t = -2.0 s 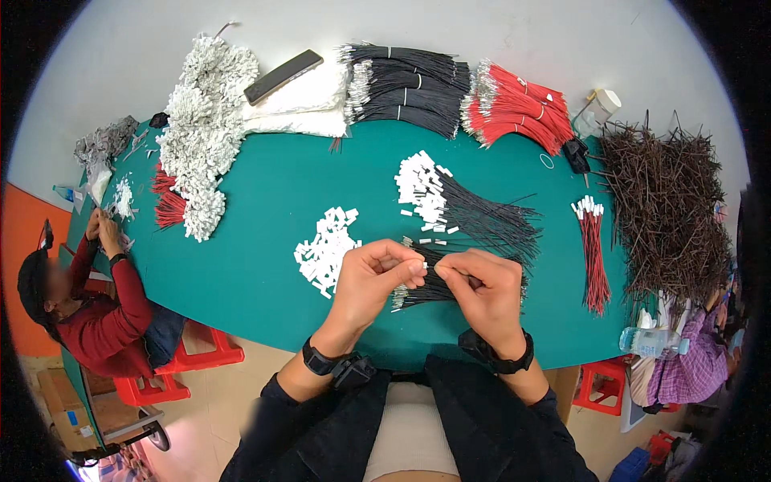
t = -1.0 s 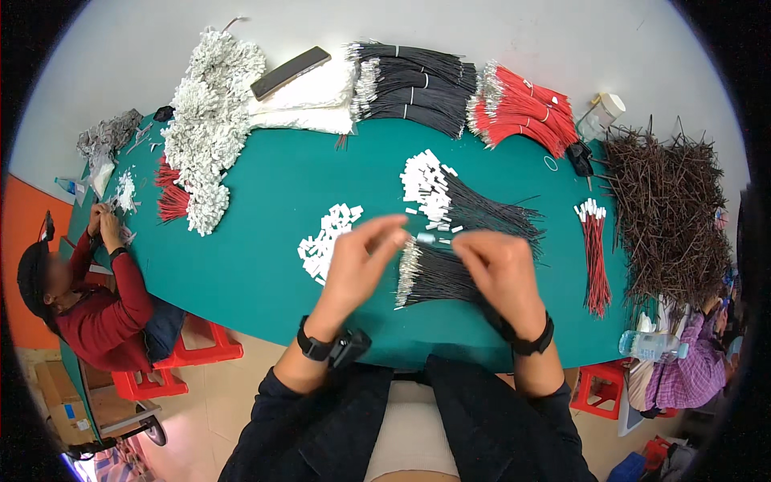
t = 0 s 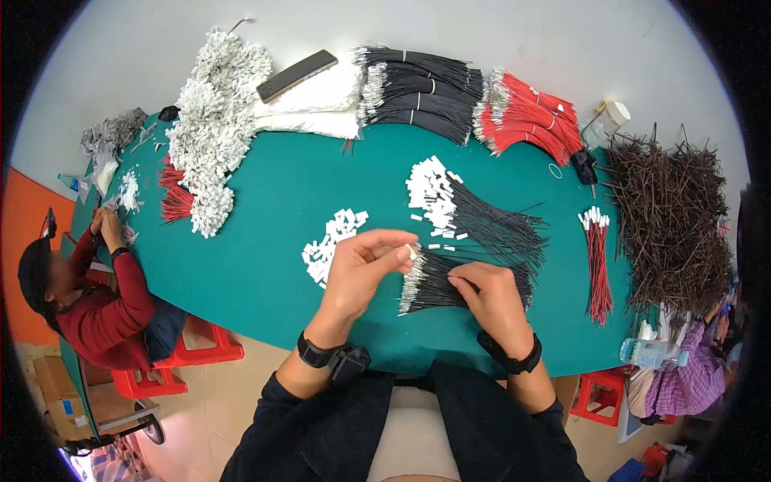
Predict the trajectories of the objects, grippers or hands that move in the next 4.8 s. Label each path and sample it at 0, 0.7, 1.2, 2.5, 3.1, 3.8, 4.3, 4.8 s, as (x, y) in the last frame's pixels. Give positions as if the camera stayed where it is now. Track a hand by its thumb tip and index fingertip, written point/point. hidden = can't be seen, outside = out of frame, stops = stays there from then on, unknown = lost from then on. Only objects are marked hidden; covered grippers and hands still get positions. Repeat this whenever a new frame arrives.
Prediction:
small white connector housing: (412, 254) (417, 247) (422, 252) (433, 268) (436, 272) (433, 272) hidden hidden
left hand: (406, 247)/(413, 240) (409, 245)/(415, 239) (420, 257)/(426, 236) (426, 268)/(430, 260) (429, 273)/(434, 265) (425, 268)/(428, 261) (363, 220)/(360, 211) (377, 254)/(375, 246)

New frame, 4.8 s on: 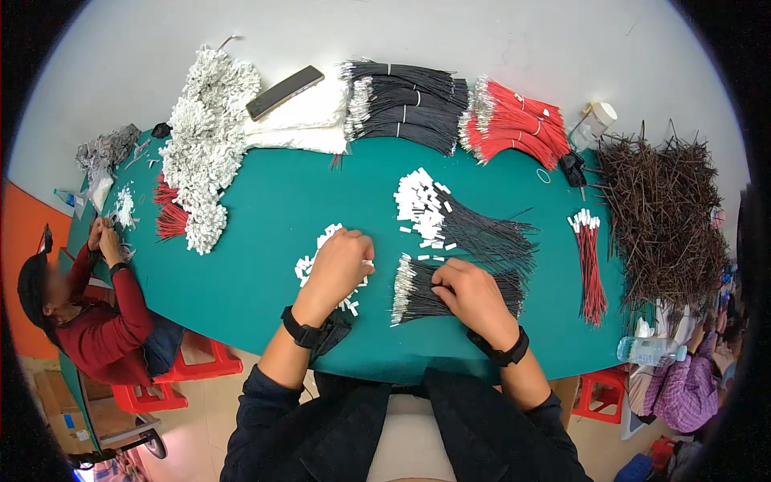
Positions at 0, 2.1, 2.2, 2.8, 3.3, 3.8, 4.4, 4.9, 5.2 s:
small white connector housing: (369, 263) (414, 272) (414, 273) (417, 276) (421, 281) (425, 286) hidden hidden hidden
thin black wire with metal terminal: hidden (446, 277) (446, 277) (442, 283) (439, 285) (434, 288) hidden hidden hidden
left hand: (368, 267)/(365, 259) (411, 277)/(414, 264) (410, 277)/(414, 264) (411, 280)/(416, 267) (415, 287)/(420, 275) (418, 289)/(421, 279) (365, 262)/(366, 251) (364, 265)/(365, 260) (386, 266)/(383, 262)
right hand: (438, 288)/(444, 286) (453, 283)/(456, 274) (453, 283)/(456, 275) (448, 286)/(451, 279) (445, 289)/(447, 281) (439, 288)/(441, 283) (452, 257)/(456, 247) (434, 286)/(439, 285) (441, 281)/(445, 278)

